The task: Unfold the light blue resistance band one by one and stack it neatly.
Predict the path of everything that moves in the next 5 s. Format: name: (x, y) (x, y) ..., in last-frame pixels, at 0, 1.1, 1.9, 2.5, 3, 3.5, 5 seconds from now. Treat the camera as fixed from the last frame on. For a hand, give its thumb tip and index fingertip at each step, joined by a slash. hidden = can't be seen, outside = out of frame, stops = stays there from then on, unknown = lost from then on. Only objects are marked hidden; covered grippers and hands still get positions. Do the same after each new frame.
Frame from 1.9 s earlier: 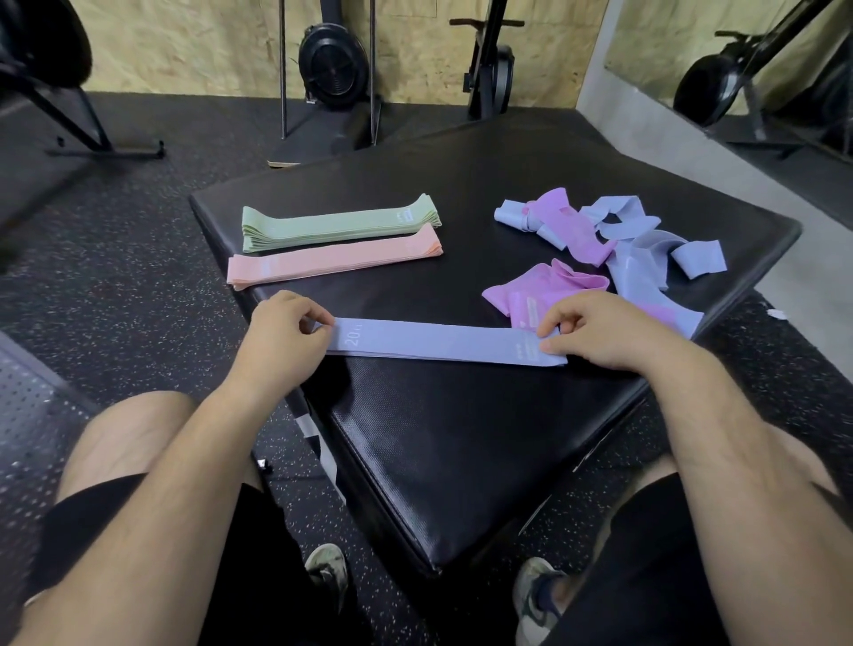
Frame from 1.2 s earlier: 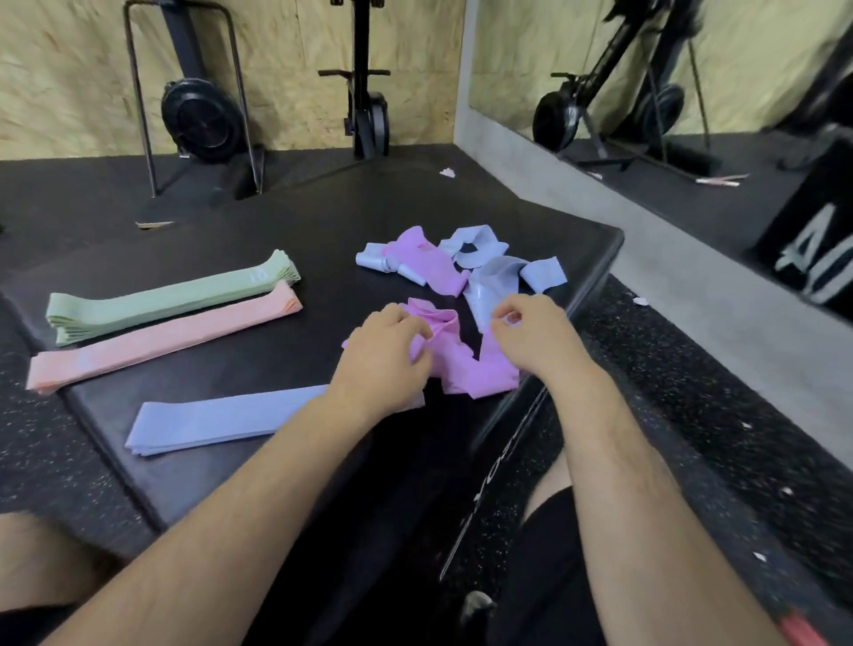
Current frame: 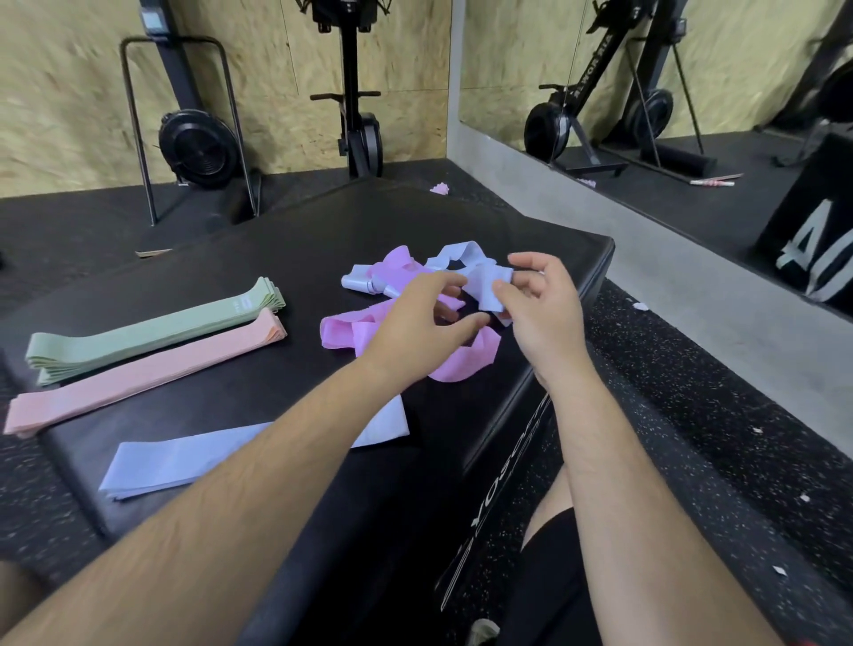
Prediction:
light blue resistance band: (488, 286) (306, 371) (282, 392) (279, 370) (267, 439) (273, 441) (265, 439)
light blue resistance band: (503, 285) (503, 285) (503, 285) (503, 285) (503, 285) (503, 285) (484, 304)
left hand: (488, 317)/(470, 285) (275, 365)/(281, 361) (273, 385)/(267, 357) (149, 365)/(136, 347) (131, 432)/(125, 412) (144, 445)/(135, 424) (461, 327)/(465, 300)
right hand: (501, 287)/(508, 263) (302, 366)/(301, 363) (280, 393)/(277, 367) (402, 354)/(410, 365) (385, 404)/(387, 398) (387, 425)/(389, 406) (500, 297)/(484, 287)

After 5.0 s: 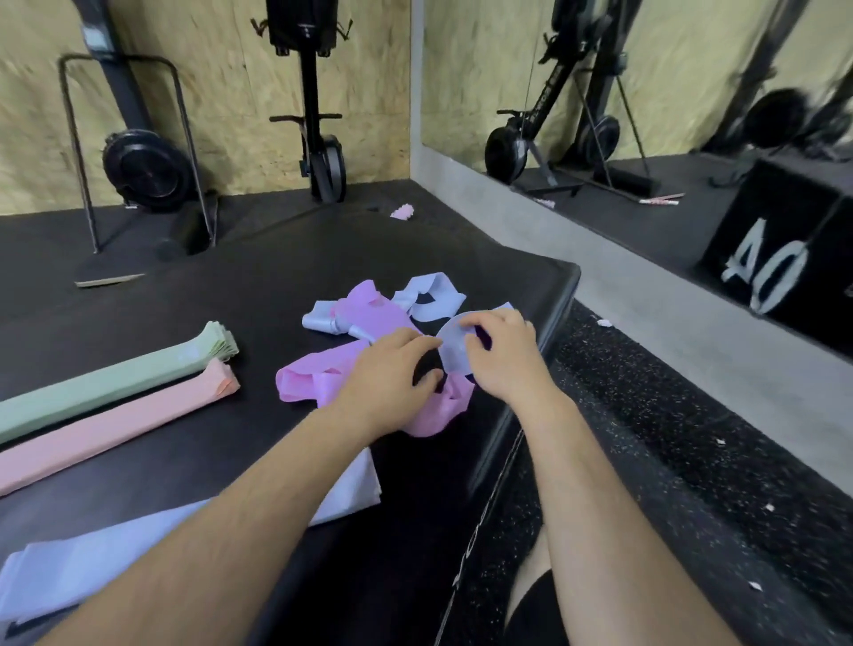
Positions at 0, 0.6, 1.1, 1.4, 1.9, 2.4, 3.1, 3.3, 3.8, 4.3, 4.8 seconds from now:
light blue resistance band: (457, 340) (447, 340) (446, 329) (419, 296) (316, 337) (200, 533) (178, 584) (166, 580) (182, 574) (149, 532) (151, 521)
light blue resistance band: (431, 293) (439, 290) (428, 278) (347, 252) (291, 337) (248, 338) stops
left hand: (435, 370)/(437, 340) (416, 307)/(430, 300) (397, 264)/(409, 269) (325, 220)/(335, 219) (256, 283)/(286, 296) (169, 398)/(201, 388) (168, 491)/(167, 475) (131, 480)/(140, 476) (130, 489)/(131, 486) outside outside
right hand: (474, 336)/(456, 325) (488, 327)/(468, 314) (477, 298)/(463, 293) (439, 263)/(430, 247) (342, 288)/(324, 270) (260, 448)/(211, 421) (214, 466)/(209, 437) (196, 481)/(203, 422) (163, 526)/(166, 499) (201, 570)/(226, 543) (273, 485)/(319, 482)

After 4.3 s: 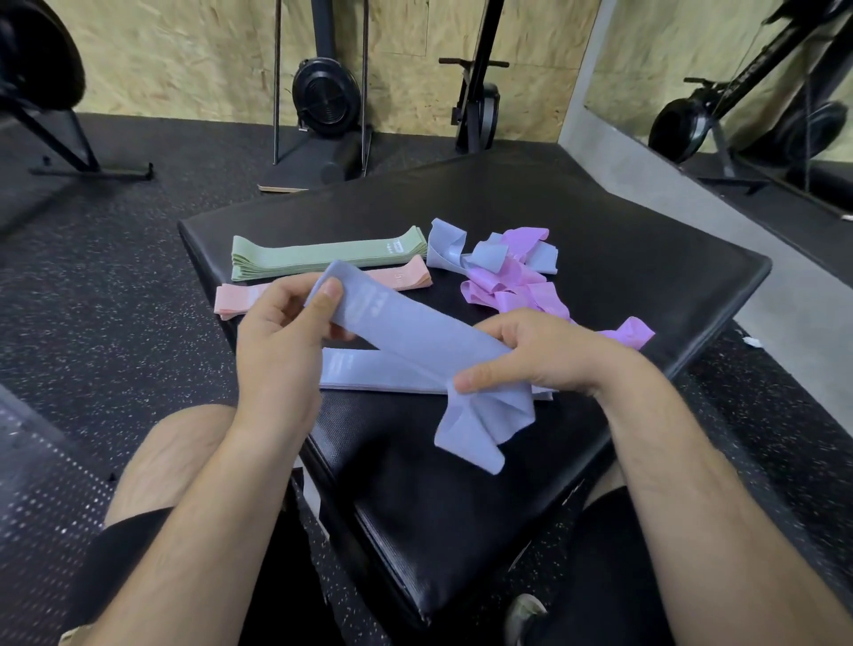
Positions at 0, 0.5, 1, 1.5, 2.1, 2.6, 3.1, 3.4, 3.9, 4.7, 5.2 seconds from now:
light blue resistance band: (426, 346) (435, 338) (427, 331) (430, 369) stops
light blue resistance band: (452, 248) (452, 248) (452, 248) (452, 248) (452, 248) (452, 248) (452, 248) (446, 246) (481, 292) (484, 316) (484, 319)
left hand: (331, 283)/(339, 285) (308, 296)/(313, 302) (296, 310)/(292, 309) (311, 336)/(305, 342) (305, 358)/(315, 358) (380, 338)/(377, 334) (434, 293)/(436, 278) (430, 290)/(432, 270) (472, 320)/(467, 298) (460, 326)/(467, 292) (457, 328)/(477, 281)
right hand: (456, 384)/(463, 377) (527, 339)/(558, 349) (530, 337)/(544, 336) (538, 359)/(538, 349) (538, 367)/(531, 372) (512, 339)/(511, 351) (452, 284)/(443, 277) (474, 266)/(470, 277) (505, 302)/(501, 322) (539, 300)/(528, 302) (503, 280)/(506, 277)

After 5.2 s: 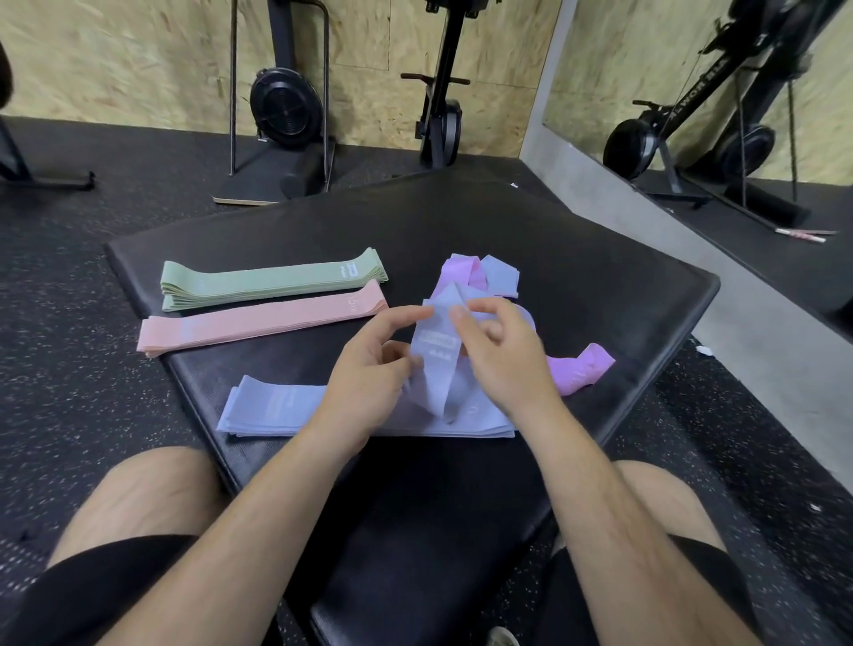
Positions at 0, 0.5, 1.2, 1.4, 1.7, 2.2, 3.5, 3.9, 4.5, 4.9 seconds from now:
light blue resistance band: (441, 353) (435, 370) (412, 341) (393, 332) (394, 322) (387, 375) (384, 398) (380, 414) stops
light blue resistance band: (500, 276) (500, 276) (500, 276) (500, 276) (500, 276) (500, 276) (500, 276) (500, 276) (509, 272) (521, 277)
left hand: (412, 363)/(431, 314) (420, 327)/(428, 319) (375, 307)/(380, 317) (316, 285)/(324, 297) (261, 285)/(268, 298) (256, 329)/(254, 340) (250, 389)/(252, 392) (387, 359)/(386, 353) (507, 288)/(505, 282) (511, 277)/(509, 290)
right hand: (460, 312)/(463, 307) (433, 330)/(433, 323) (427, 367)/(436, 367) (452, 373)/(453, 370) (495, 337)/(501, 343) (497, 390)/(492, 374) (495, 405)/(491, 407) (493, 342)/(486, 356) (534, 301)/(518, 296) (536, 298)/(522, 289)

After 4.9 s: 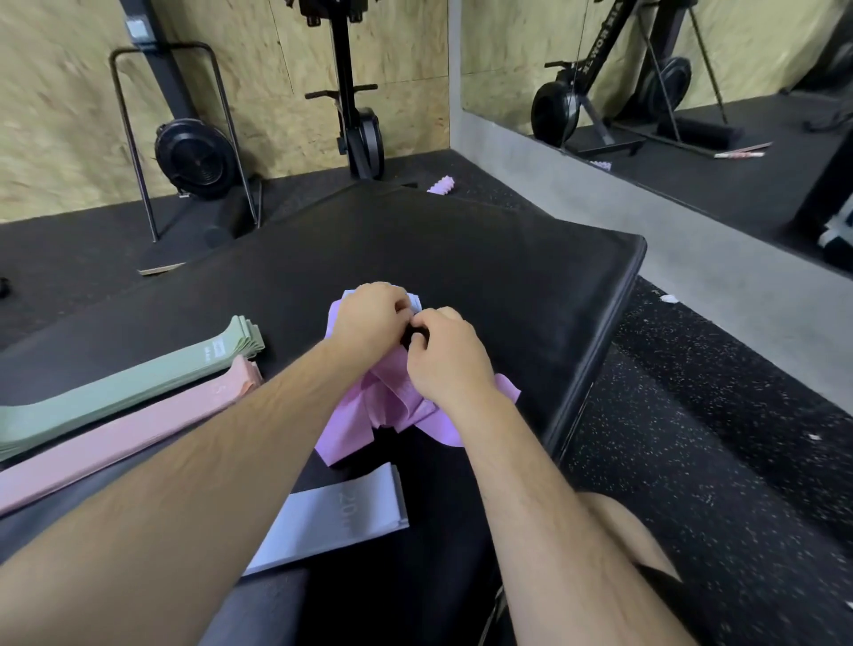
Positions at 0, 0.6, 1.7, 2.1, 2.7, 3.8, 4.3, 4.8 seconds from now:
light blue resistance band: (412, 305) (305, 312) (219, 526) (189, 529) (226, 521) (224, 547) (246, 552) (240, 539)
stack of light blue resistance bands: (307, 527) (307, 527) (307, 527) (307, 527) (307, 527) (307, 527) (293, 505) (283, 498)
left hand: (402, 308)/(405, 322) (257, 292)/(269, 297) (147, 515)/(127, 483) (110, 562)/(134, 526) (137, 519)/(97, 492) (66, 541)/(44, 511) (99, 565)/(120, 516) (305, 558)/(307, 493)
right hand: (425, 331)/(412, 322) (314, 330)/(303, 306) (224, 517)/(209, 495) (221, 556)/(241, 530) (242, 529)/(243, 499) (378, 518)/(372, 481) (355, 589)/(346, 488) (369, 555)/(352, 479)

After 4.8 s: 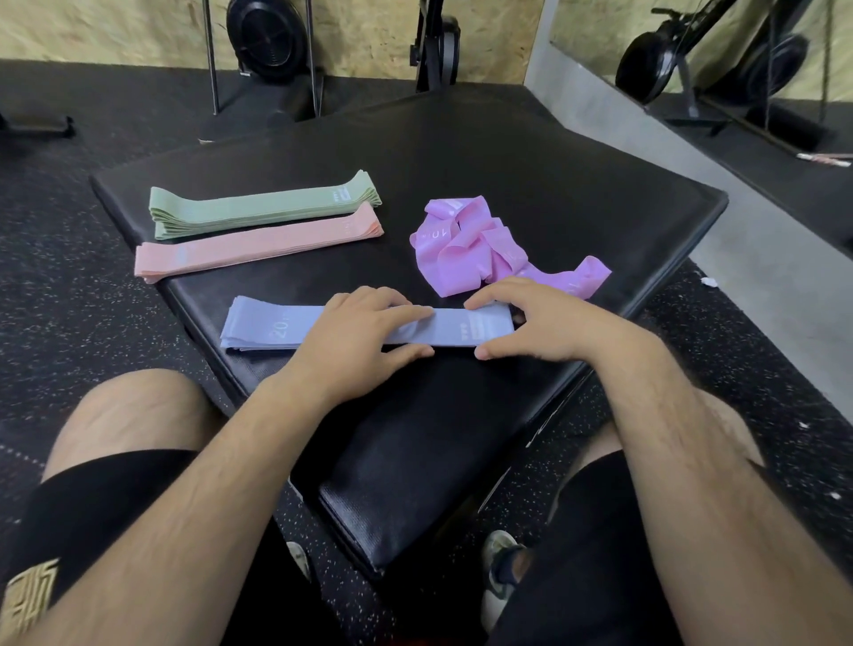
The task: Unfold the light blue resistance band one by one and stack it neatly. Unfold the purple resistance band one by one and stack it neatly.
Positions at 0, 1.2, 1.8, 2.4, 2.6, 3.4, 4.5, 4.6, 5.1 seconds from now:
stack of light blue resistance bands: (380, 328) (381, 322) (389, 338) (371, 350) (366, 345) (267, 257) (272, 254) (279, 254) (279, 254)
left hand: (428, 346)/(429, 307) (379, 327)/(385, 297) (379, 341)/(380, 310) (271, 358)/(249, 348) (258, 355)/(237, 342) (179, 277)/(173, 286) (228, 276)/(219, 279) (246, 270)/(240, 271) (409, 281)/(413, 276)
right hand: (477, 355)/(466, 305) (408, 320)/(397, 303) (412, 348)/(403, 305) (487, 362)/(488, 342) (492, 353)/(495, 330) (394, 239)/(403, 216) (392, 267)/(395, 249) (389, 283)/(391, 261) (476, 303)/(476, 297)

